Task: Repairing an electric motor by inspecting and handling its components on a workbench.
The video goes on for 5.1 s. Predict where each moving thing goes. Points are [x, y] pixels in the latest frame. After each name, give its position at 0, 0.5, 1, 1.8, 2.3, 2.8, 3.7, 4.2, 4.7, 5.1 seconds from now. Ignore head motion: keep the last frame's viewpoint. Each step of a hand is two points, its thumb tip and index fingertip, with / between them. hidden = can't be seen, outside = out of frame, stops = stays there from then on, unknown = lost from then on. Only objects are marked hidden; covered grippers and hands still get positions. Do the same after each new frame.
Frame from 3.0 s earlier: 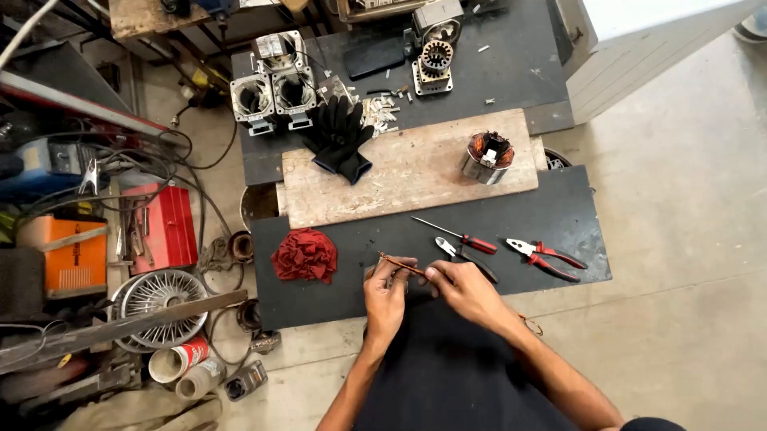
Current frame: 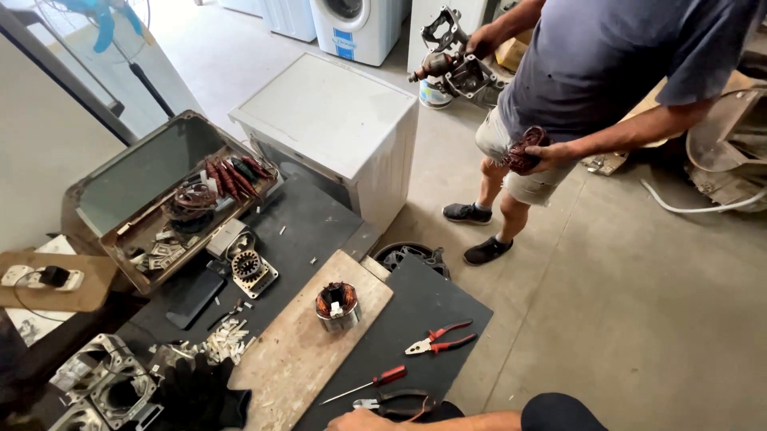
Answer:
twisted copper wire strand: [416, 415] outside outside outside outside outside outside outside outside outside

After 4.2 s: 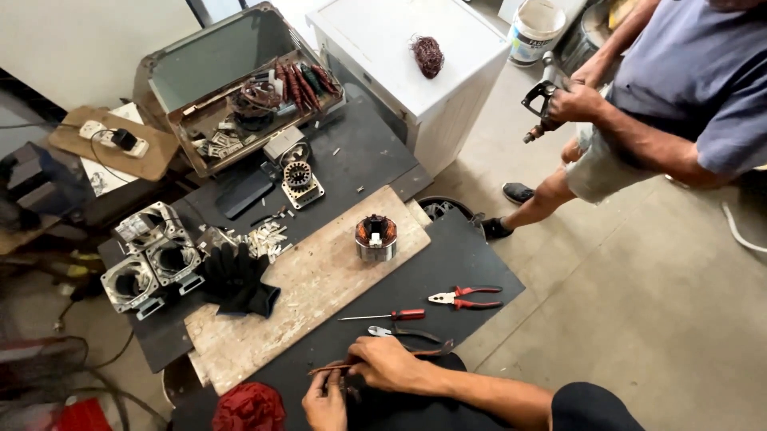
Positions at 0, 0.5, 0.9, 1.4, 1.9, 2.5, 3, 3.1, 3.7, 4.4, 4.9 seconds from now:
right hand: [352, 370]/[353, 363] [352, 368]/[356, 368] [348, 368]/[349, 358] [357, 368]/[358, 374] [352, 368]/[354, 386] [359, 375]/[358, 370] [360, 370]/[357, 369] [357, 369]/[353, 363] [360, 361]/[358, 359] [349, 362]/[350, 357] [349, 358]/[353, 371]

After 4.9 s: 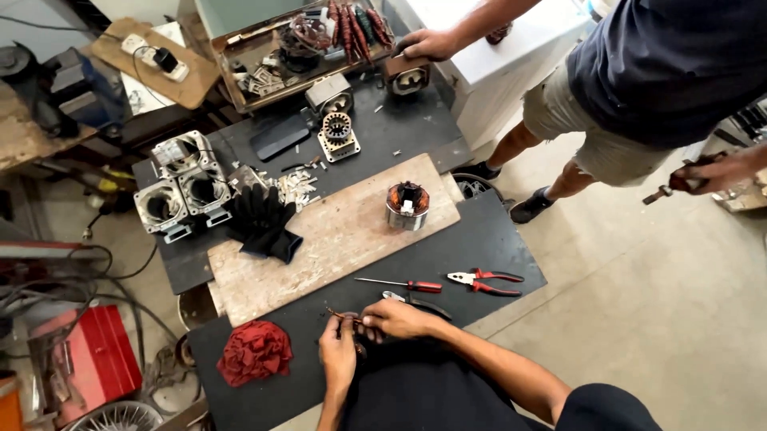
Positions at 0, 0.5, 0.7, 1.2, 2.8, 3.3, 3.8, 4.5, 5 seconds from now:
twisted copper wire strand: [356, 318] [356, 318] [355, 318] [360, 321] [405, 299] [405, 299] [405, 299] hidden hidden
brown square stator core: [406, 75] [406, 75] [406, 75] [406, 75] [405, 93] [539, 91] [687, 352] outside outside
right hand: [364, 321]/[365, 333] [365, 324]/[366, 319] [368, 322]/[365, 320] [374, 322]/[376, 328] [415, 125]/[417, 127] [482, 177]/[487, 161] [540, 307]/[538, 299] [534, 349]/[524, 345] [530, 339]/[513, 338]

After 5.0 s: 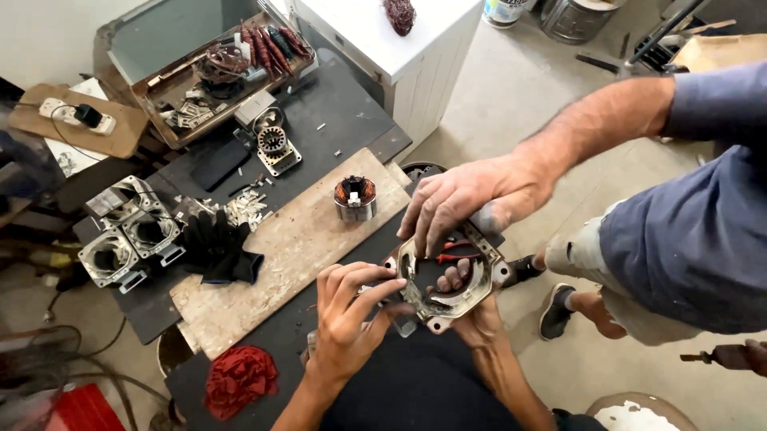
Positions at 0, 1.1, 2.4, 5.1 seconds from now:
brown square stator core: [446, 273] [429, 280] [422, 259] [319, 109]
tangled copper wire bundle: [399, 14] [399, 14] [399, 14] outside
left hand: [415, 302]/[402, 281] [388, 274]/[381, 250] [346, 273]/[349, 253] unknown
right hand: [478, 274]/[466, 279] [459, 271]/[450, 282] [452, 271]/[446, 253] [389, 8]/[417, 8]

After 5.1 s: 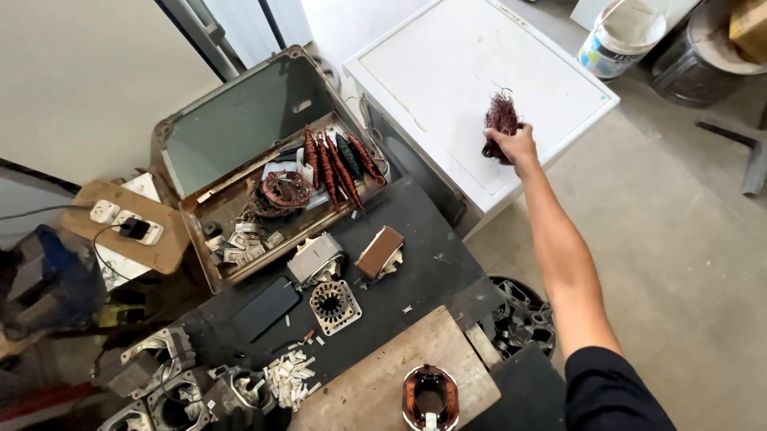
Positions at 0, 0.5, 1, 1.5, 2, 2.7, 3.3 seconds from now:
tangled copper wire bundle: [501, 126] outside hidden hidden outside outside outside
right hand: [480, 131]/[515, 126] [537, 395]/[524, 344] outside outside outside outside outside

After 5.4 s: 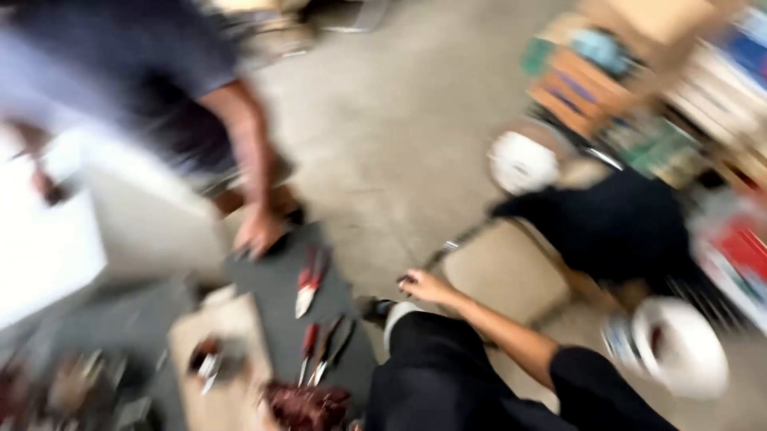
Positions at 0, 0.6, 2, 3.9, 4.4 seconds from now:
tangled copper wire bundle: [307, 407] [350, 337] [405, 171] [388, 207] [360, 209]
left hand: [272, 389]/[291, 386] [316, 363]/[314, 348] [316, 363]/[319, 356] unknown
right hand: [401, 283]/[399, 280] [355, 347]/[335, 329] [404, 161]/[394, 169] [384, 203]/[395, 199] [397, 216]/[397, 220]

